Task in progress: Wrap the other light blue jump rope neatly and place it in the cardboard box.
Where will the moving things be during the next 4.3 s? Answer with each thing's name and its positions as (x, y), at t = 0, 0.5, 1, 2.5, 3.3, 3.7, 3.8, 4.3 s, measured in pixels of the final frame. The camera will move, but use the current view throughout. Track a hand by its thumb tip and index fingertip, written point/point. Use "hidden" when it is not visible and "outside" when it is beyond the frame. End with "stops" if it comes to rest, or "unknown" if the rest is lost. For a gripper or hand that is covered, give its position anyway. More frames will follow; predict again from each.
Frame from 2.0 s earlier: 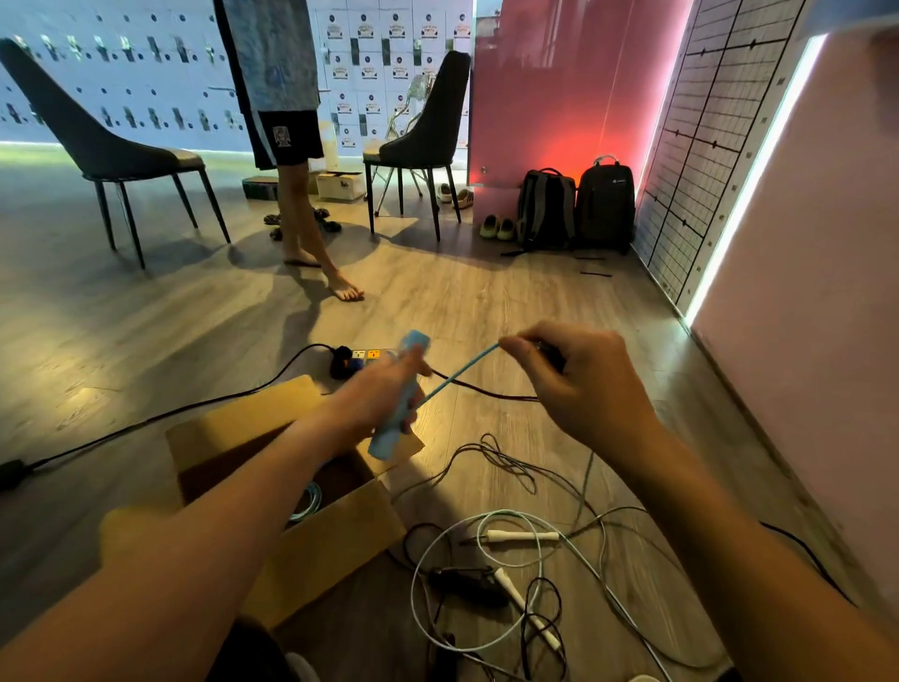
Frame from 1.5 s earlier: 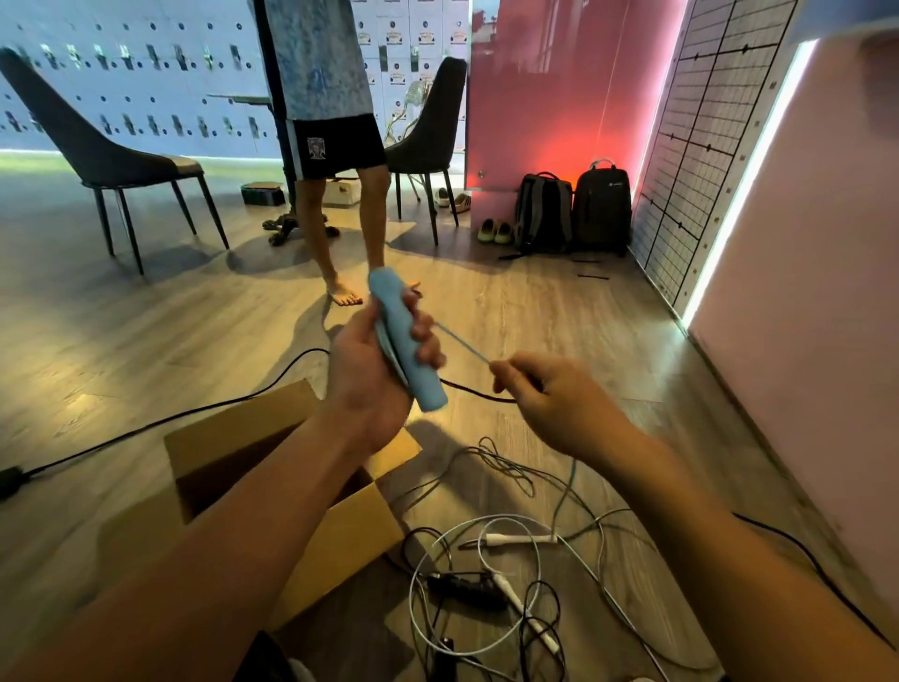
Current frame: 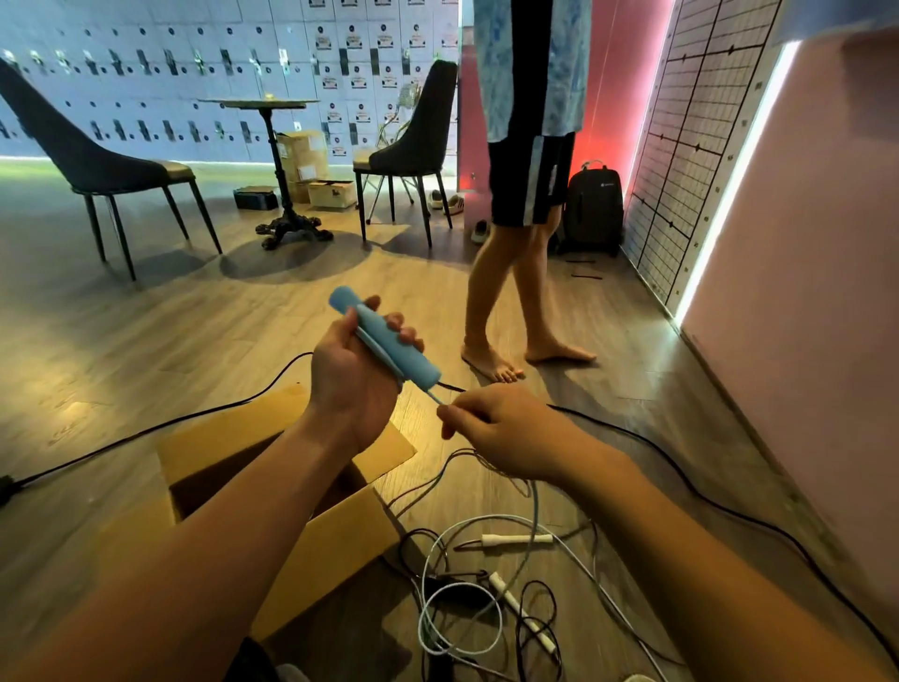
light blue jump rope: (385, 339) (399, 400) (443, 394) (441, 386) (316, 355) (441, 434) (447, 429) (347, 328)
left hand: (362, 309)/(381, 307) (418, 366)/(428, 391) (444, 327)/(474, 375) (424, 310)/(464, 355) (318, 314)/(332, 325) (465, 369)/(478, 429) (465, 355)/(487, 427) (293, 289)/(328, 295)
right hand: (440, 408)/(441, 435) (486, 344)/(477, 353) (495, 343)/(497, 386) (504, 339)/(501, 366) (445, 386)/(436, 395) (523, 325)/(515, 330) (517, 333)/(512, 349) (433, 420)/(438, 437)

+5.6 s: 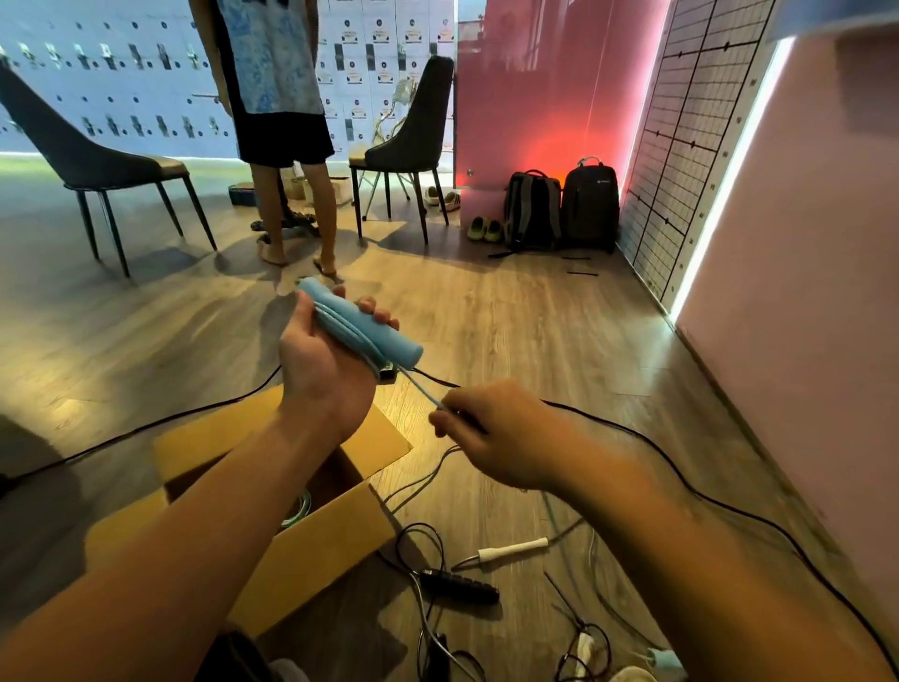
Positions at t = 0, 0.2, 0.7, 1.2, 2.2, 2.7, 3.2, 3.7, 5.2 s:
light blue jump rope: (358, 329) (329, 332) (429, 421) (412, 437) (392, 388) (437, 402) (389, 339) (356, 345) (425, 389)
left hand: (313, 287)/(350, 298) (301, 290)/(325, 305) (453, 361)/(464, 410) (457, 370)/(450, 434) (418, 343)/(422, 381) (443, 323)/(475, 388) (332, 291)/(380, 308) (301, 282)/(351, 311) (436, 342)/(455, 381)
right hand: (431, 410)/(436, 427) (416, 427)/(428, 436) (489, 354)/(497, 354) (474, 361)/(488, 367) (472, 359)/(468, 368) (493, 332)/(492, 364) (442, 403)/(446, 439) (415, 438)/(407, 423) (449, 338)/(425, 345)

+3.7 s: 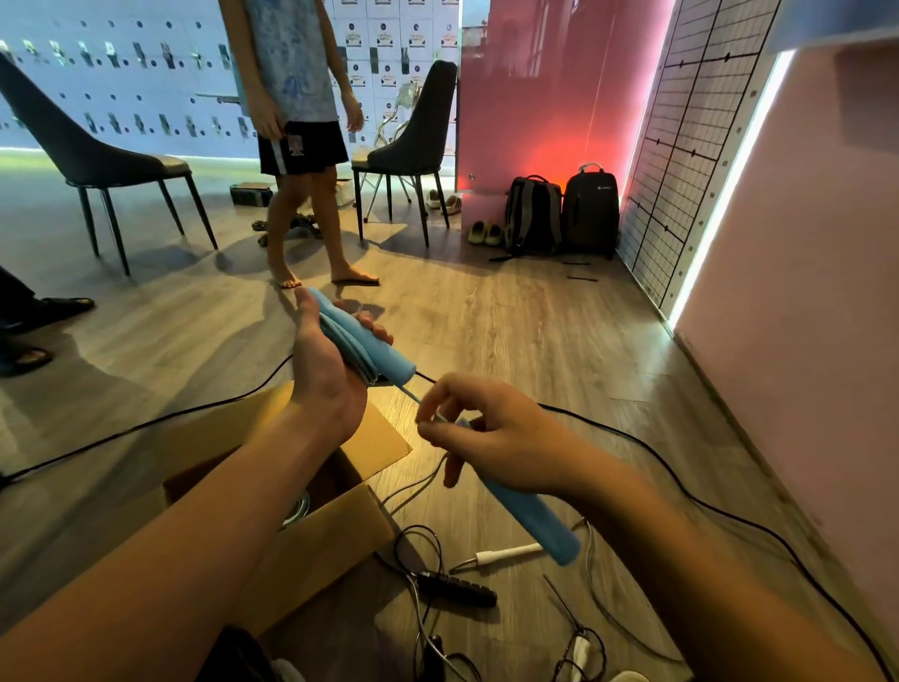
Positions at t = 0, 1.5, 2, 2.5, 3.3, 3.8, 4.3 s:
light blue jump rope: (362, 346) (431, 391) (425, 395) (342, 398) (295, 474) (307, 488) (311, 487)
left hand: (309, 282)/(357, 312) (442, 345)/(461, 383) (428, 355)/(420, 388) (332, 374)/(324, 371) (289, 470)/(277, 457) (314, 496)/(302, 479) (317, 498)/(298, 483)
right hand: (420, 439)/(413, 424) (455, 341)/(431, 347) (439, 355)/(422, 356) (349, 375)/(364, 339) (303, 460)/(304, 456) (313, 479)/(317, 476) (323, 478)/(323, 475)

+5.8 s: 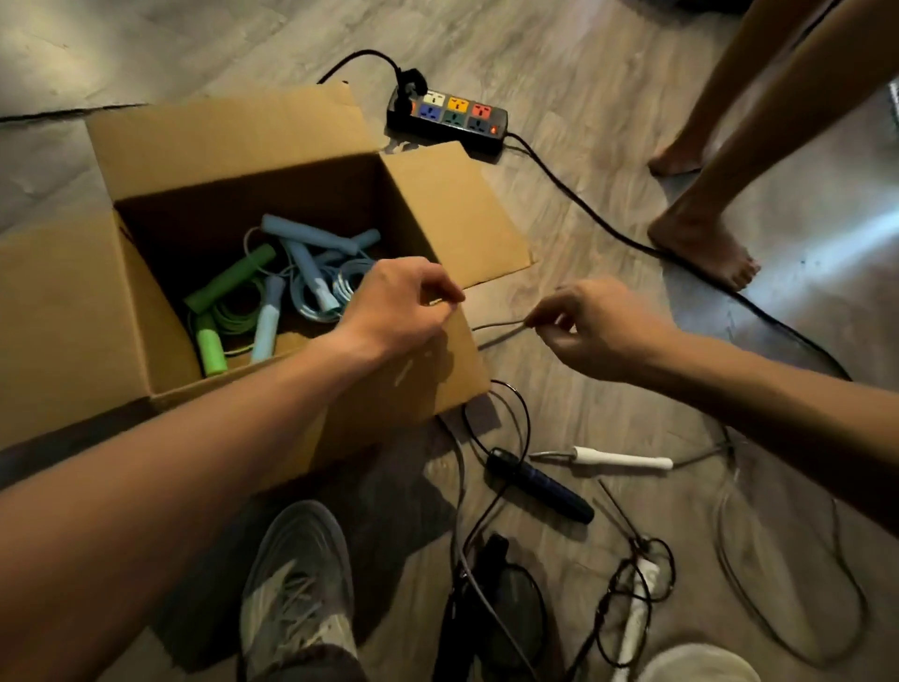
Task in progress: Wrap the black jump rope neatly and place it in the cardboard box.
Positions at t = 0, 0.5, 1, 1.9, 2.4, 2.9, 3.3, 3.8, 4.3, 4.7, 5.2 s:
black jump rope: (539, 487) (542, 495) (671, 435) hidden hidden hidden hidden hidden hidden hidden hidden
left hand: (462, 309)/(472, 303) (530, 502)/(541, 472) (690, 476)/(674, 443) unknown
right hand: (546, 331)/(526, 326) (567, 513)/(565, 490) (769, 440)/(747, 432) unknown

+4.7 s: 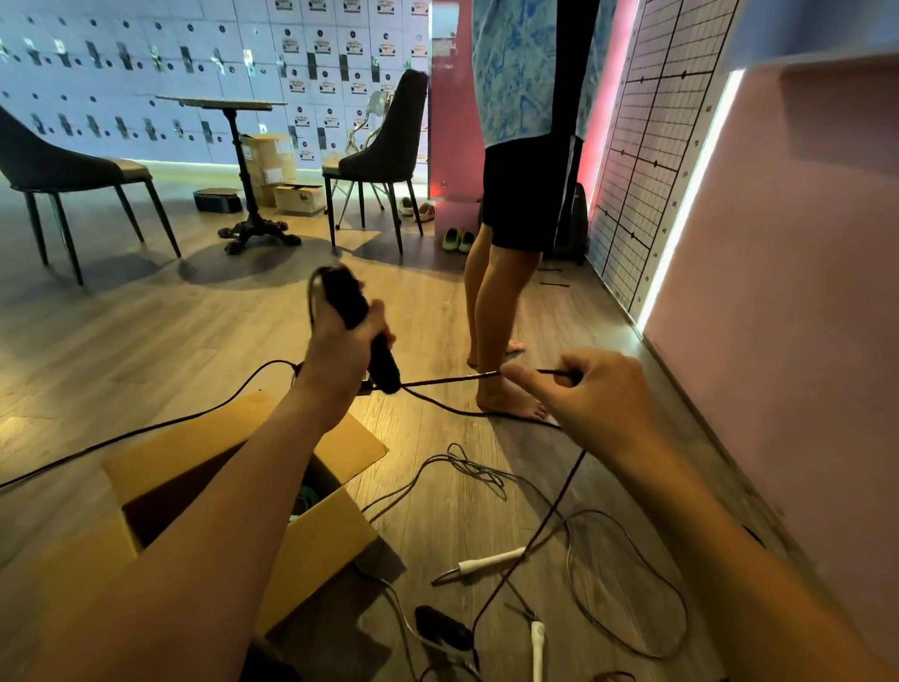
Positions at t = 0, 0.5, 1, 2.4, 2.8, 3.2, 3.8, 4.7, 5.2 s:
black jump rope: (360, 329) (462, 427) (340, 321) (381, 353) (443, 445) (403, 331) (420, 411) (373, 359) (415, 457)
left hand: (379, 306)/(367, 290) (489, 319)/(499, 406) (311, 275)/(338, 291) (384, 303)/(400, 341) (488, 351)/(486, 445) (328, 270)/(407, 289) (475, 357)/(453, 397) (385, 284)/(392, 310) (474, 369)/(457, 455)
right hand: (509, 370)/(554, 400) (536, 335)/(569, 378) (486, 386)/(518, 425) (480, 387)/(490, 404) (508, 362)/(516, 382) (473, 422)/(492, 448) (478, 413)/(488, 411) (513, 422)/(529, 424) (495, 369)/(483, 379)

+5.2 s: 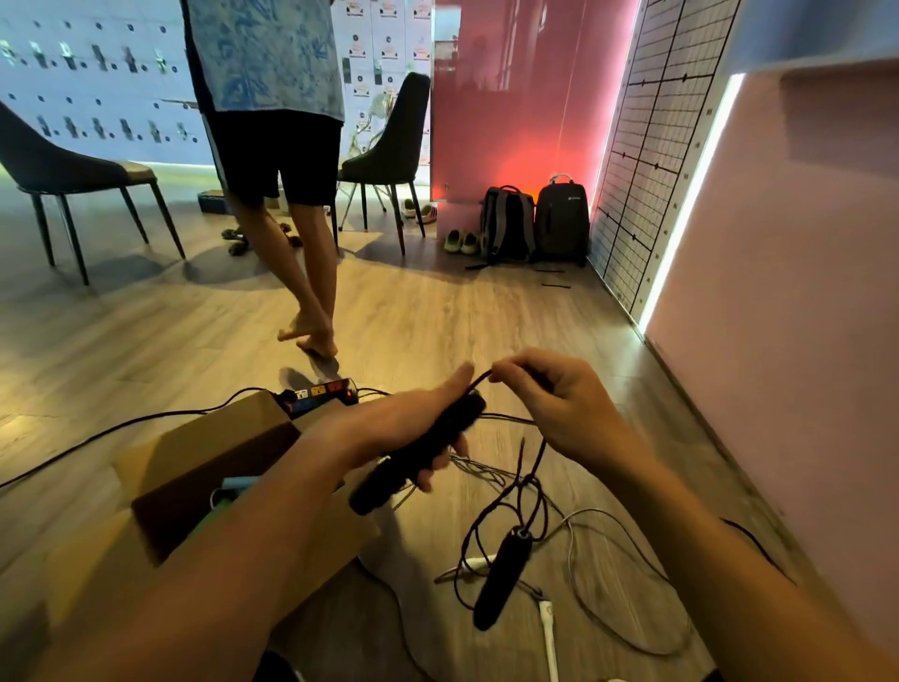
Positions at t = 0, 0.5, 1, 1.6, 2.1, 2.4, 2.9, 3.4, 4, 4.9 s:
black jump rope: (420, 451) (411, 335) (379, 326) (424, 447) (402, 475) (390, 370) (322, 331) (285, 360) (427, 459) (320, 340)
left hand: (477, 366)/(461, 451) (352, 272)/(420, 281) (379, 274)/(395, 304) (486, 457)/(460, 461) (479, 414)/(442, 480) (379, 277)/(416, 328) (236, 292)/(300, 288) (295, 306)/(317, 346) (484, 375)/(482, 470) (240, 308)/(317, 284)
right hand: (497, 366)/(486, 376) (486, 431)/(497, 448) (488, 399)/(518, 411) (527, 405)/(556, 392) (550, 397)/(565, 384) (517, 423)/(522, 409) (543, 373)/(549, 408) (566, 383)/(566, 400) (634, 344)/(621, 370) (561, 373)/(565, 406)

